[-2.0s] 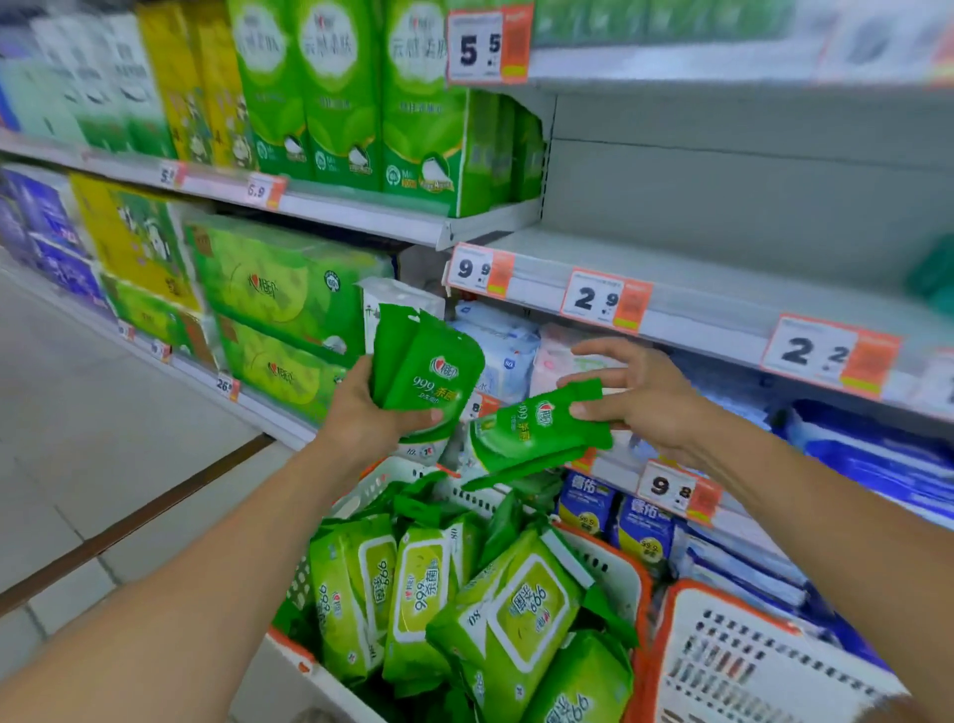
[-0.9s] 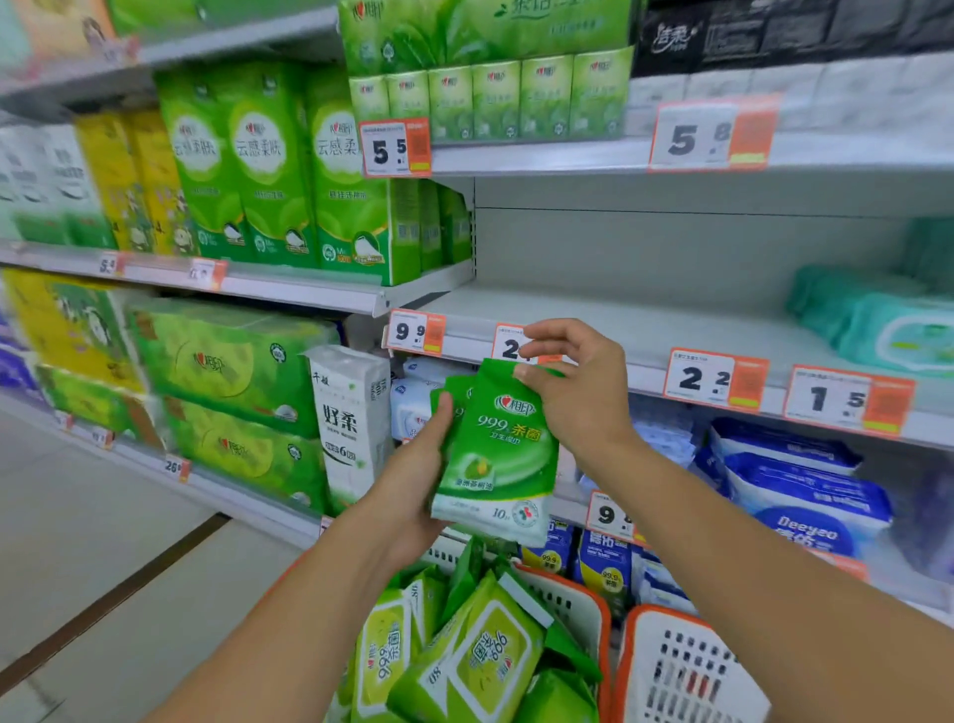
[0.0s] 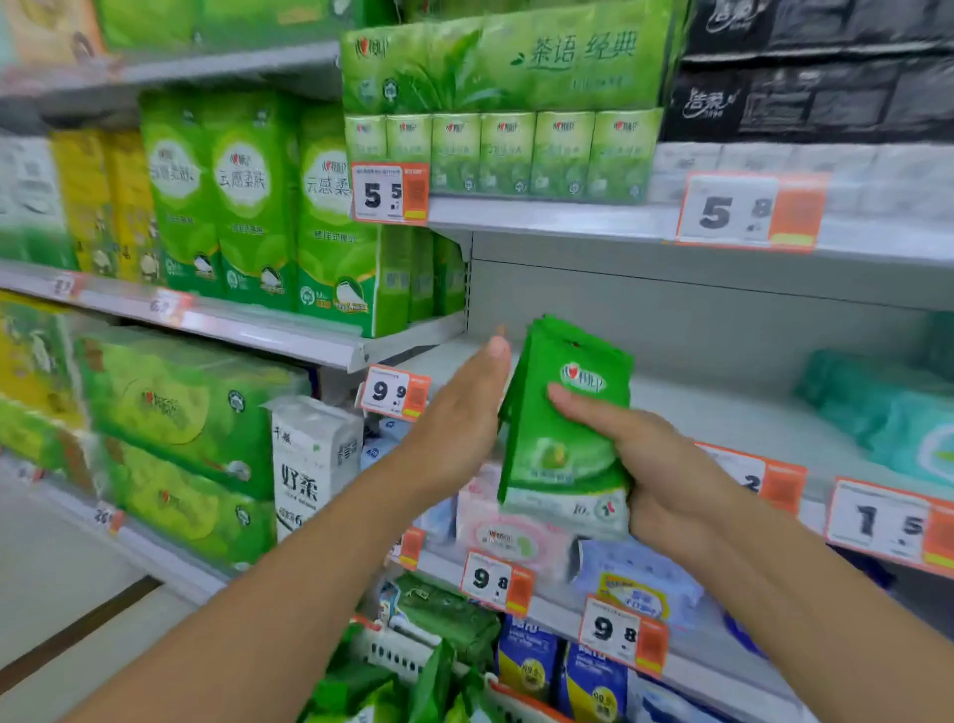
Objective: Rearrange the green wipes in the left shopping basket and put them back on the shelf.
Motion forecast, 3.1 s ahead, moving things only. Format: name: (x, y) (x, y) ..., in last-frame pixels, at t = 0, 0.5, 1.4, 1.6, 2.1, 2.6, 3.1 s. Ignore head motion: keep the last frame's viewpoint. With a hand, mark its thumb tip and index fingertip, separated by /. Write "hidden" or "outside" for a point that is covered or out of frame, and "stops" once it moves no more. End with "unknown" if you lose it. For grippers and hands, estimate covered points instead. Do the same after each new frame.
bunch of small green wipe packets: (563, 425) (485, 318) (474, 304) (464, 304) (464, 325) stops
small green wipe packet: (569, 432) (480, 321) (468, 308) (459, 308) hidden hidden hidden
left hand: (512, 341)/(535, 342) (459, 411)/(439, 387) (453, 404)/(442, 359) (440, 413)/(422, 355) (365, 601)/(346, 578) outside (385, 715)/(391, 648)
right hand: (541, 413)/(518, 400) (452, 317)/(494, 319) (470, 292)/(496, 307) (463, 311)/(495, 321) (382, 468)/(388, 464) outside/(391, 690) (493, 661)/(488, 653)

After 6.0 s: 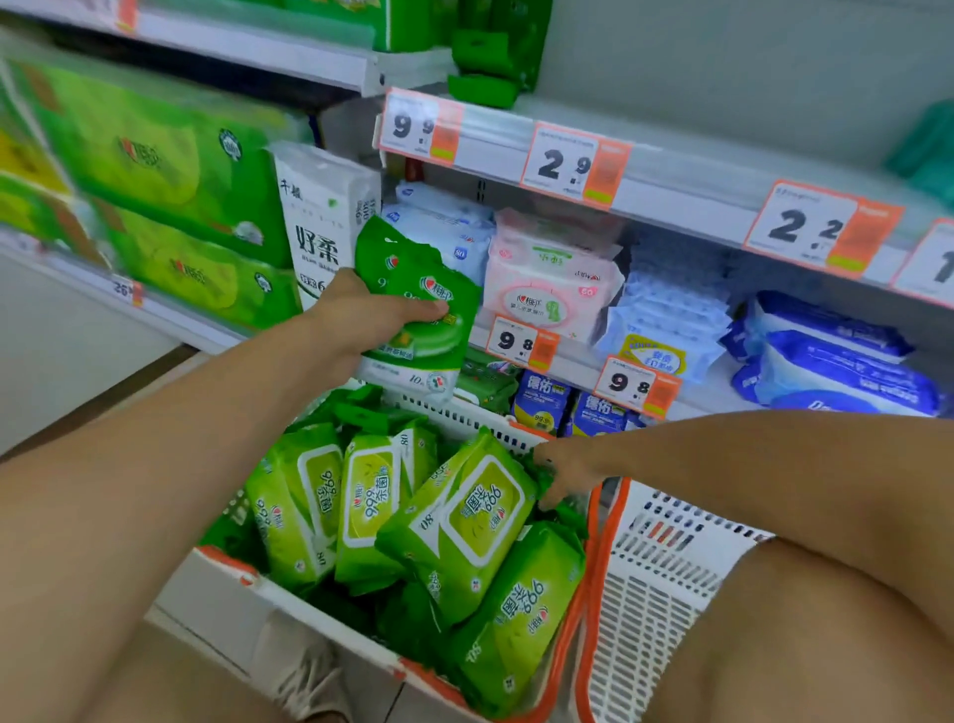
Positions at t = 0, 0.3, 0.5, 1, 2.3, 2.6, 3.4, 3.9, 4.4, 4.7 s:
bunch of small green wipe packets: (499, 52) (499, 52) (499, 52) (499, 52) outside outside outside outside outside outside
bunch of small green wipe packets: (414, 313) (397, 288) (391, 283) (430, 258) (453, 27) (489, 39) (495, 41) (499, 44) (501, 85) (499, 97)
small green wipe packet: hidden (557, 441) (557, 419) (461, 295) (458, 36) (492, 51) (497, 50) (500, 56) hidden hidden
left hand: (462, 311)/(414, 294) (429, 280)/(375, 259) (423, 287)/(375, 255) (479, 205)/(451, 222) (477, 8)/(473, 12) (505, 23)/(479, 22) (530, 17)/(517, 36) outside/(487, 18) (549, 44)/(465, 36) (537, 76)/(453, 31)

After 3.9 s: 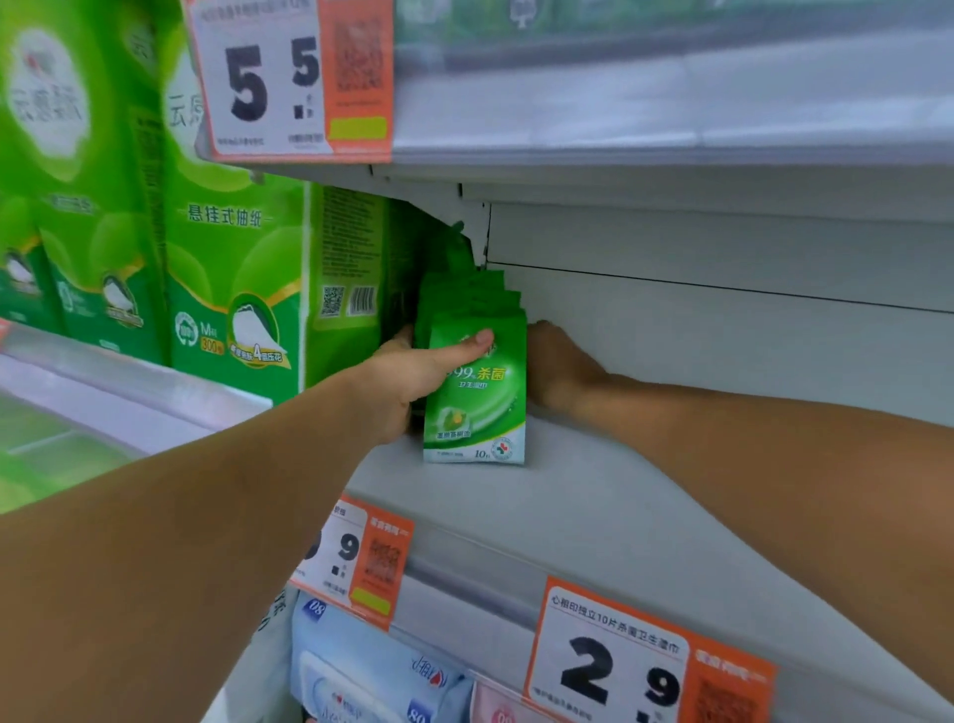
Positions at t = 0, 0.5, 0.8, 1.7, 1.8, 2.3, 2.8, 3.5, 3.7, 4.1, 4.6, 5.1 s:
bunch of small green wipe packets: (484, 291) (505, 317) (505, 303) (505, 303) (505, 303) (496, 315) (535, 340) (505, 329) (521, 317) (515, 319) (515, 315) (500, 330)
bunch of small green wipe packets: (474, 376) (481, 411) (479, 424) (465, 415) (452, 407) (455, 423) (461, 392) (459, 366) (478, 350) (485, 354) (484, 347) (476, 351)
left hand: (512, 335)/(458, 336) (542, 372)/(432, 351) (530, 406)/(416, 347) (508, 407)/(444, 367) (497, 393)/(434, 363) (495, 419)/(431, 379) (492, 370)/(414, 319) (482, 360)/(398, 313) (532, 363)/(440, 308) (537, 368)/(428, 271) (514, 388)/(434, 314) (477, 425)/(464, 401)
right hand: (496, 358)/(486, 325) (544, 289)/(527, 286) (454, 371)/(440, 275) (557, 370)/(575, 372) (557, 346)/(564, 354) (508, 382)/(476, 332) (521, 296)/(538, 301) (498, 286)/(490, 268) (473, 297)/(525, 287) (490, 293)/(509, 307) (460, 338)/(511, 343) (518, 357)/(548, 347)

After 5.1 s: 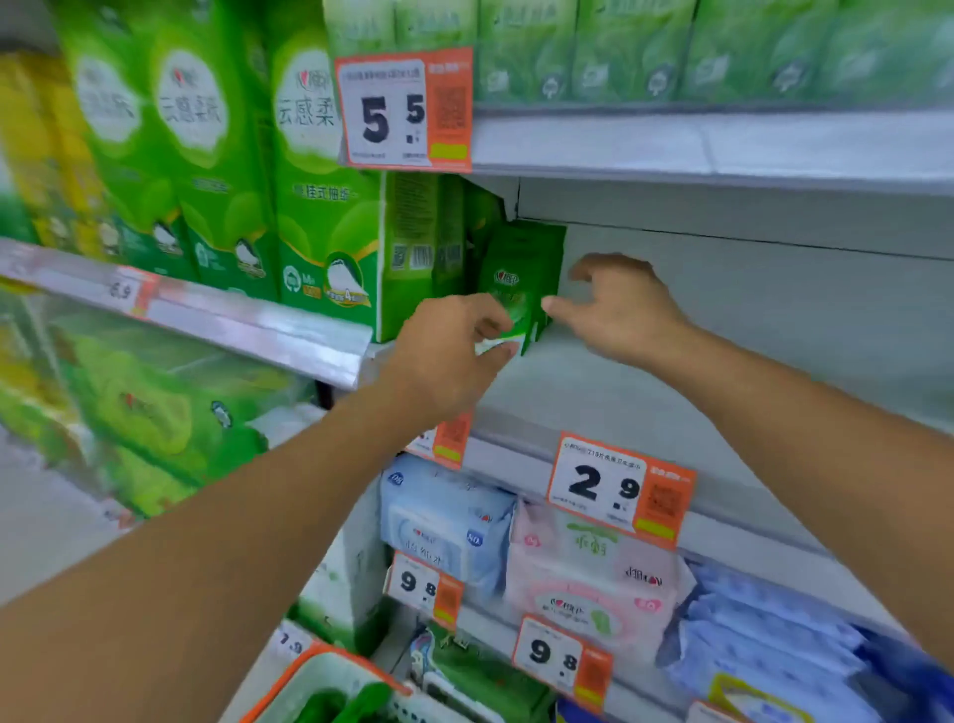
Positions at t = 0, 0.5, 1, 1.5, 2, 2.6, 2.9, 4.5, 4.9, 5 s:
left hand: (516, 339)/(506, 324) outside outside outside outside/(595, 679) outside/(864, 543) outside/(866, 505) outside outside outside
right hand: (545, 293)/(567, 286) outside outside (494, 601)/(500, 522) (798, 703)/(686, 619) outside outside outside outside outside

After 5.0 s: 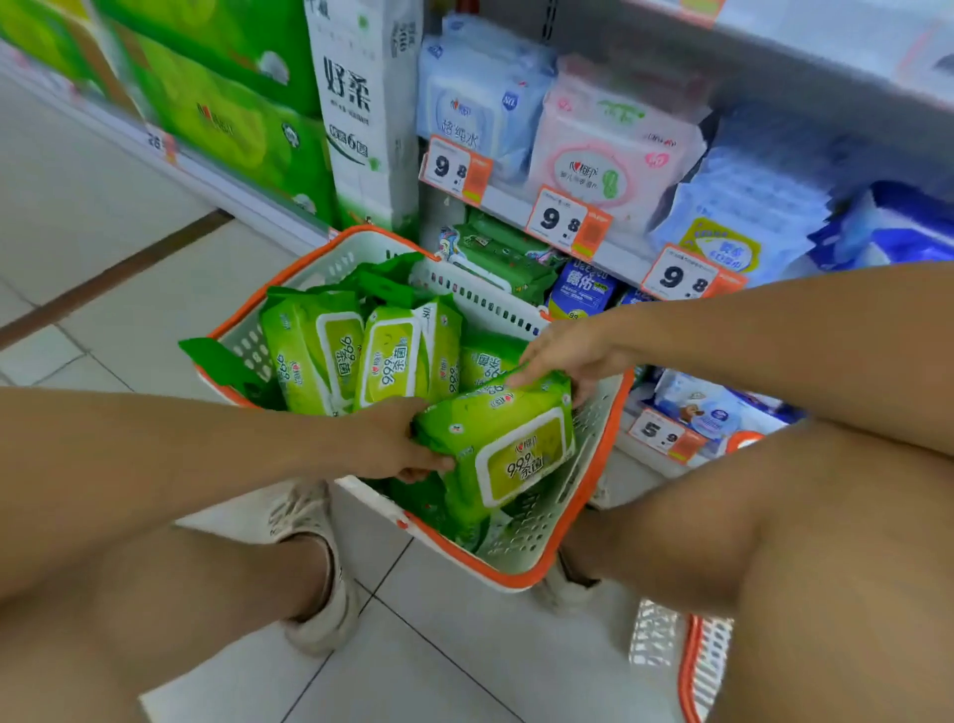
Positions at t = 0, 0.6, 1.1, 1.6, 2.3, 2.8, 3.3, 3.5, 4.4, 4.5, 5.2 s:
large green lidded wipes pack: (504, 443) outside outside outside outside outside outside stops
large green lidded wipes pack: (410, 358) (410, 358) (410, 358) (410, 358) (410, 358) (406, 369) (420, 344) (469, 142) outside outside outside
left hand: (455, 473)/(450, 438) outside outside outside (746, 71)/(741, 61) (386, 443)/(370, 395) (399, 381)/(389, 342) (414, 146)/(356, 125) outside outside outside
right hand: (510, 392)/(517, 388) outside outside outside outside (397, 359)/(456, 311) (387, 337)/(444, 332) (468, 118)/(470, 124) outside outside outside

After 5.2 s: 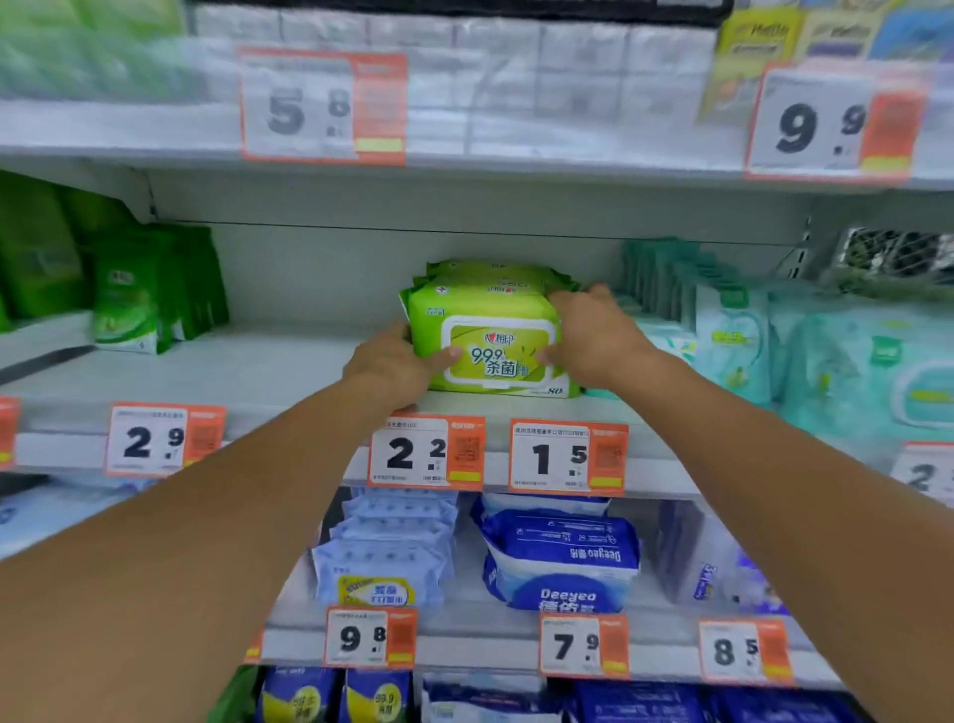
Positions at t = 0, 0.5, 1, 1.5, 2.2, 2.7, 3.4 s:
large green lidded wipes pack: (492, 340) (411, 374) stops
large green lidded wipes pack: outside outside outside outside outside outside (475, 351)
left hand: (464, 342)/(434, 338) outside outside outside outside outside (444, 378)/(431, 315)
right hand: (537, 361)/(550, 319) outside outside outside outside (1, 528)/(62, 568) (494, 376)/(541, 286)

